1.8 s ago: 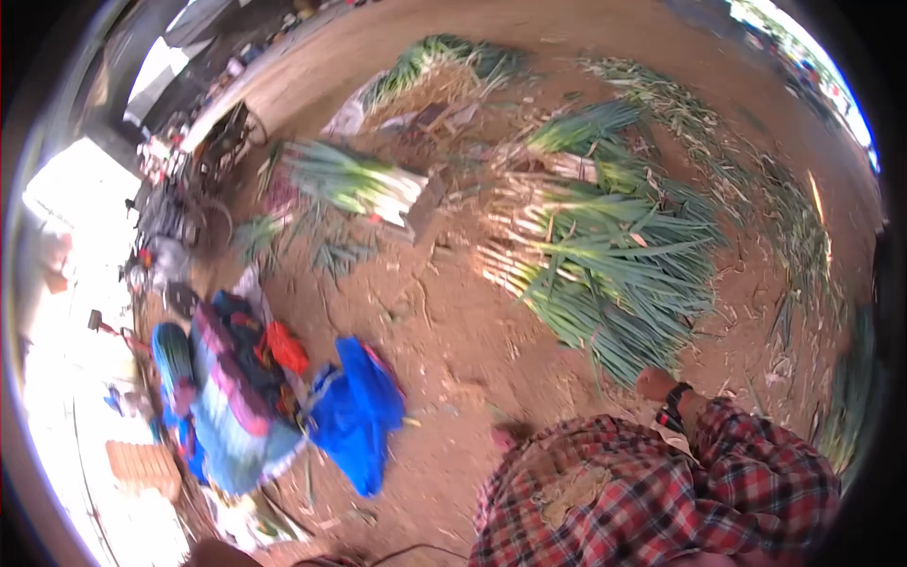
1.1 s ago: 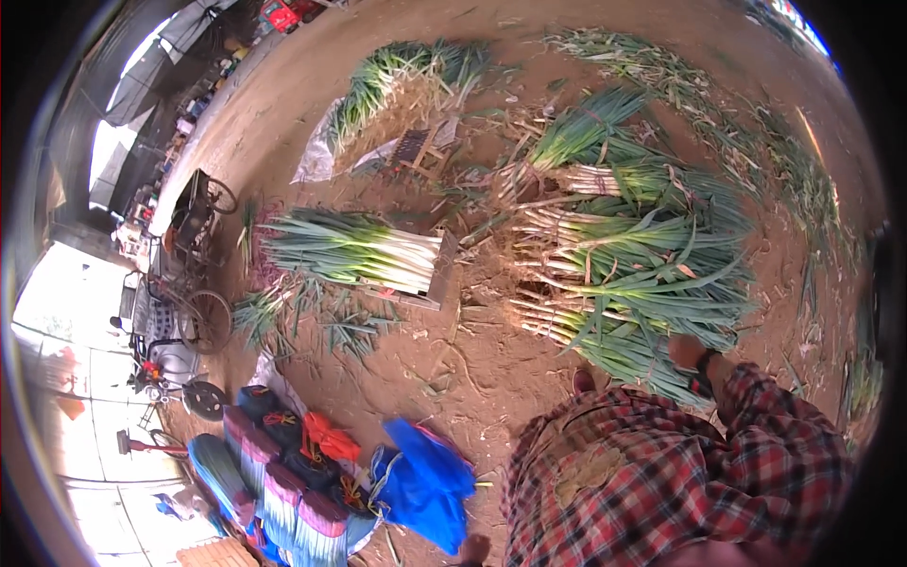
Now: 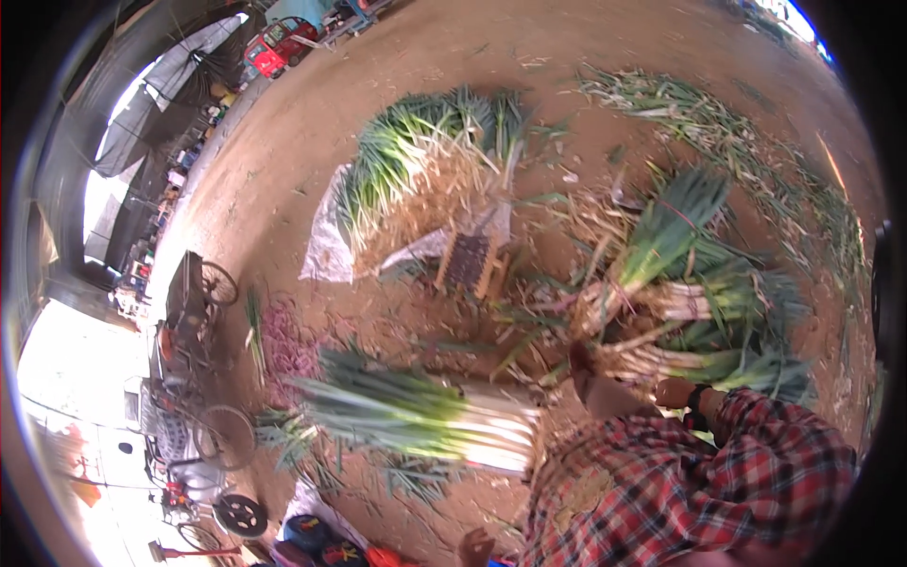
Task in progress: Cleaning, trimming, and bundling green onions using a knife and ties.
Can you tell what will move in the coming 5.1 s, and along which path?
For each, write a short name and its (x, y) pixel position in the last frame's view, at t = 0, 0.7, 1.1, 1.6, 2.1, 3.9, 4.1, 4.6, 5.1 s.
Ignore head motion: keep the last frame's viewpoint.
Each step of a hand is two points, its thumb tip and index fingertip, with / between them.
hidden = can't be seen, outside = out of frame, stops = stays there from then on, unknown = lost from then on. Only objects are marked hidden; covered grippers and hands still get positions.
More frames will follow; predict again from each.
loose green onion leaf: hidden hidden hidden hidden hidden hidden (571, 334) (560, 316) (550, 318)
left hand: (494, 541)/(482, 529) (496, 324)/(496, 307) (514, 248)/(518, 250) (487, 227)/(491, 234) (485, 205)/(482, 213) (657, 251)/(668, 245) (630, 274)/(640, 273) (587, 230)/(589, 233) (546, 232)/(547, 235)
right hand: (656, 399)/(661, 399) (653, 312)/(647, 311) (612, 302)/(610, 308) (515, 342)/(514, 343) (453, 317)/(449, 320) (601, 310)/(603, 314) (580, 320)/(583, 322) (558, 303)/(565, 308) (546, 294)/(550, 297)

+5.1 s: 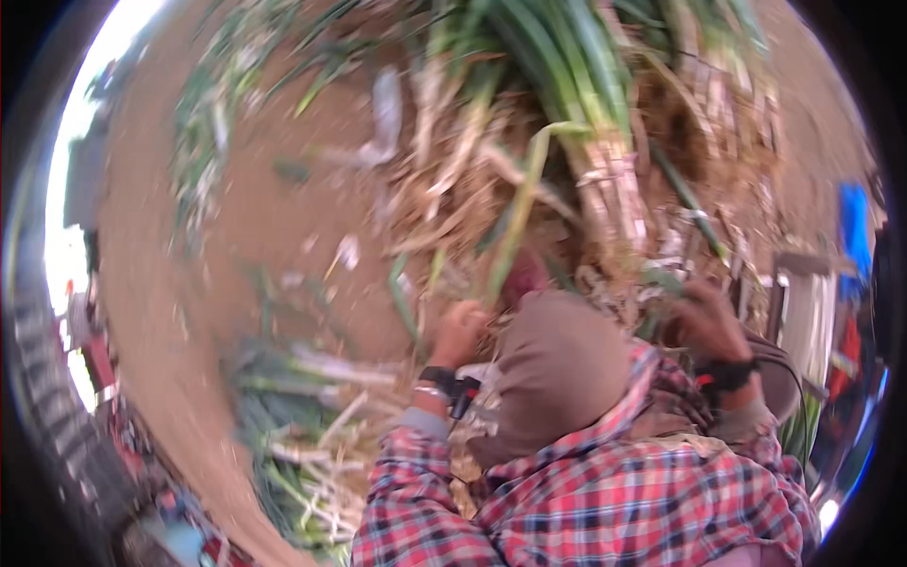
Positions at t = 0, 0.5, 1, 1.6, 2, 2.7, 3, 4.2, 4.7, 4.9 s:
bundle of green onions: (574, 68) (574, 68) (574, 68) (574, 68) (574, 68) (574, 68) (574, 68) (504, 56) (553, 19) (557, 17)
long knife with red handle: hidden (471, 405) (476, 407) (509, 430) (445, 417) (723, 54) (733, 52) (647, 48) (637, 12) (628, 28)
pink plastic tie: outside outside outside outside outside outside outside (496, 3) outside outside
loose green onion leaf: (663, 281) (676, 183) (603, 248) stops
left hand: (479, 314)/(479, 307) (494, 450)/(491, 446) (487, 428)/(482, 429) (465, 401)/(446, 398) (389, 393)/(387, 393) unknown
right hand: (678, 307)/(675, 297) (694, 222)/(693, 220) (713, 236)/(713, 211) (717, 285)/(715, 271) (680, 287)/(680, 268) (692, 246)/(702, 181) (722, 132)/(722, 134) (662, 133)/(662, 128) (628, 88)/(624, 84) (617, 86)/(611, 83)

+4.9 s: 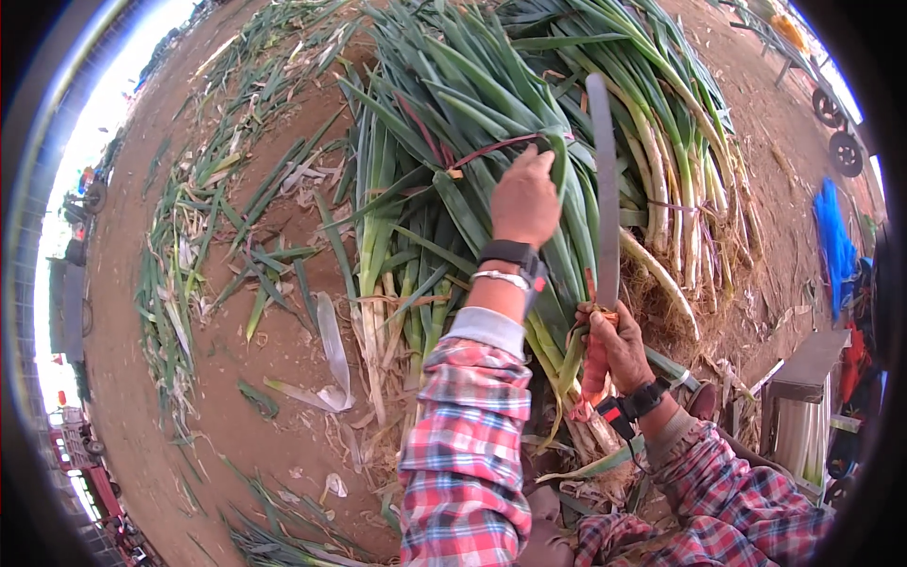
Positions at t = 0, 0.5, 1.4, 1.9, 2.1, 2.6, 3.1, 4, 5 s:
bundle of green onions: (517, 213) (504, 214) (546, 190) (528, 220) stops
long knife with red handle: (608, 213) (590, 208) (696, 215) (640, 221) (635, 219) (633, 220) (613, 213) (565, 229) (555, 232)
pink plastic tie: (489, 149) (480, 155) (588, 146) (551, 144) (551, 144) (551, 144) (540, 142) (562, 149) (553, 153)
left hand: (543, 172)/(550, 151) (436, 155)/(433, 158) (622, 205)/(616, 204) (527, 215)/(518, 196) (522, 178)/(520, 149) (515, 181)/(511, 175) (520, 148)/(504, 140) (478, 113)/(501, 153) (463, 123)/(487, 156)
right hand: (597, 315)/(589, 303) (591, 324)/(586, 306) (643, 314)/(637, 300) (621, 313)/(616, 299) (617, 314)/(611, 300) (618, 317)/(611, 304) (609, 325)/(605, 314) (603, 339)/(610, 343) (599, 356)/(607, 337)

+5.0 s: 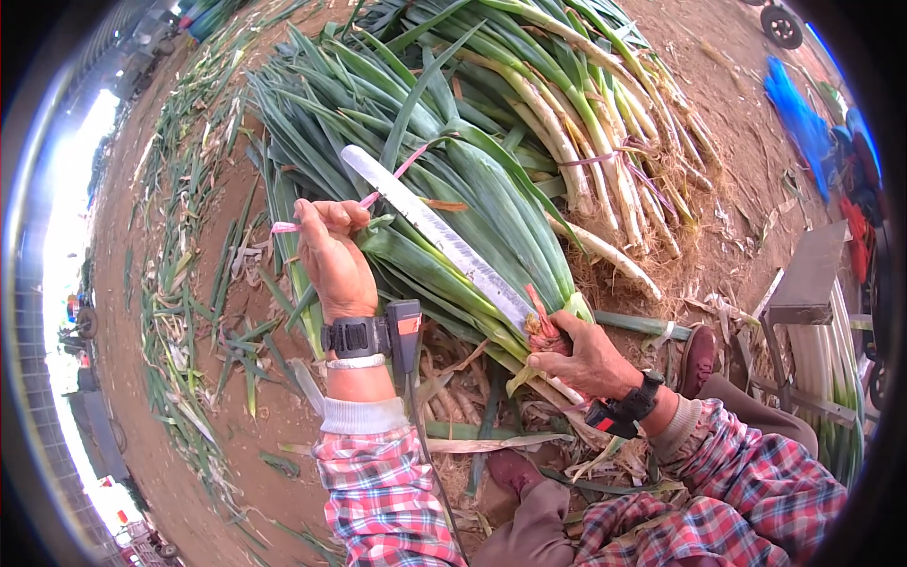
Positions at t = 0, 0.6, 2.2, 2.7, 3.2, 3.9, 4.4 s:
long knife with red handle: (451, 248) (458, 240) (577, 169) (747, 300) (719, 264) (611, 344) (553, 393)
pink plastic tie: (374, 196) (377, 194) hidden hidden (520, 396) (551, 496) (567, 499)
pink plastic tie: hidden hidden (596, 394) (596, 394) (560, 354) (543, 412) (563, 426)
right hand: (535, 361)/(545, 333) (554, 350)/(537, 319) (588, 259)/(591, 231) (722, 383)/(733, 350) (710, 384)/(720, 343) (655, 445)/(656, 413) (627, 456)/(623, 434)

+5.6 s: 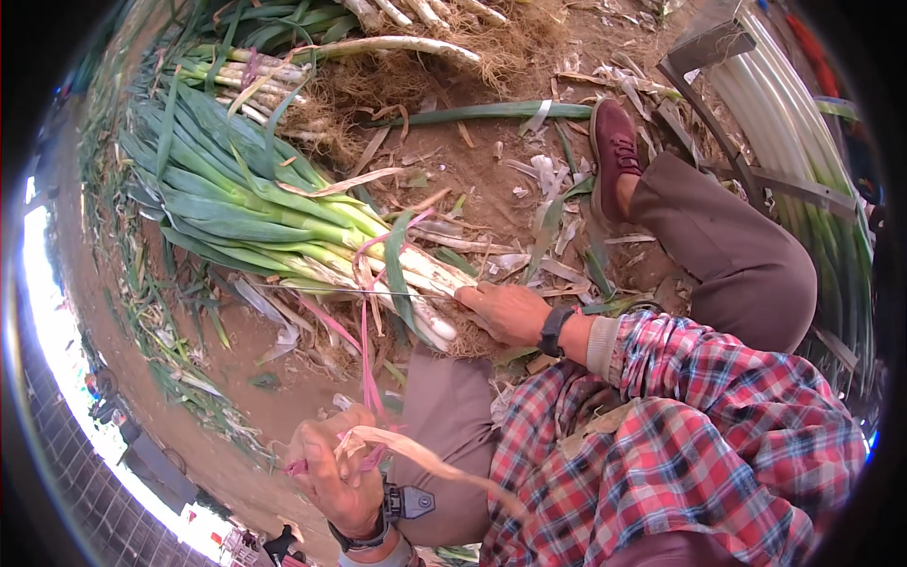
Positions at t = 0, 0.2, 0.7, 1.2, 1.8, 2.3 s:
bundle of green onions: (276, 215) (272, 217) (269, 238) stops
long knife with red handle: (376, 293) (319, 327) (325, 160) (256, 422) (319, 562) (459, 485)
pink plastic tie: (333, 456) (433, 536) outside outside hidden hidden
pink plastic tie: (366, 326) (360, 394) (289, 515) (349, 540) hidden hidden
left hand: (310, 436)/(332, 459) (370, 531)/(382, 515) unknown
right hand: (481, 317)/(470, 301) (421, 336)/(406, 321) (502, 290)/(496, 245) (568, 435)/(573, 409) outside/(398, 561) (475, 470)/(462, 446)

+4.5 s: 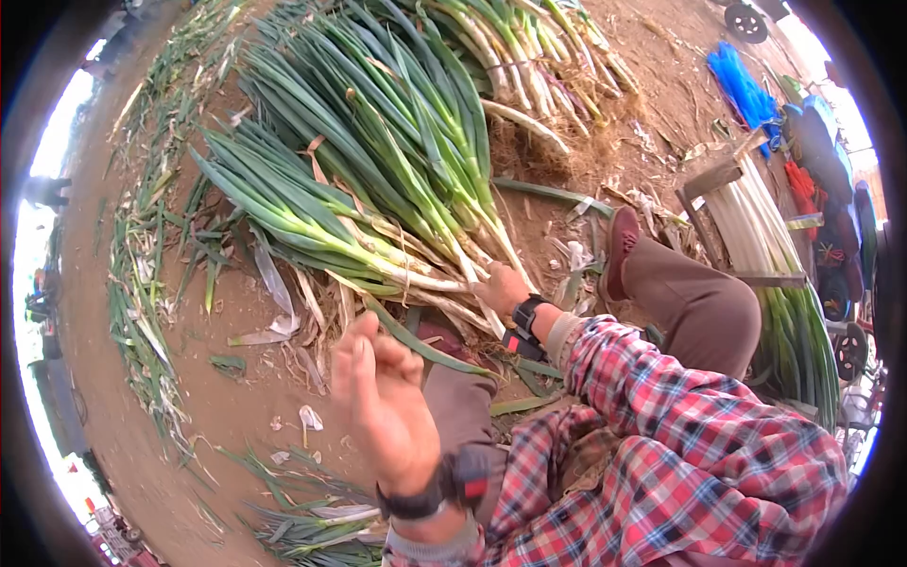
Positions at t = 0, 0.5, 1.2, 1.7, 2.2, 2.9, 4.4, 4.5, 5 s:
single green onion: (432, 213) (410, 212) (262, 513) outside outside outside outside outside outside
outer onion leaf: hidden hidden (384, 479) (327, 559) (438, 350) hidden hidden hidden hidden
thin white onion skin: hidden hidden hidden hidden hidden hidden outside outside (540, 446)
left hand: (344, 348)/(362, 317) (379, 288)/(386, 272) (325, 519)/(294, 448) outside/(239, 521) outside/(178, 547) outside outside outside outside
right hand: (470, 285)/(487, 275) (525, 350)/(508, 328) outside/(387, 513) outside (435, 394)/(399, 381) outside outside outside (620, 428)/(622, 419)

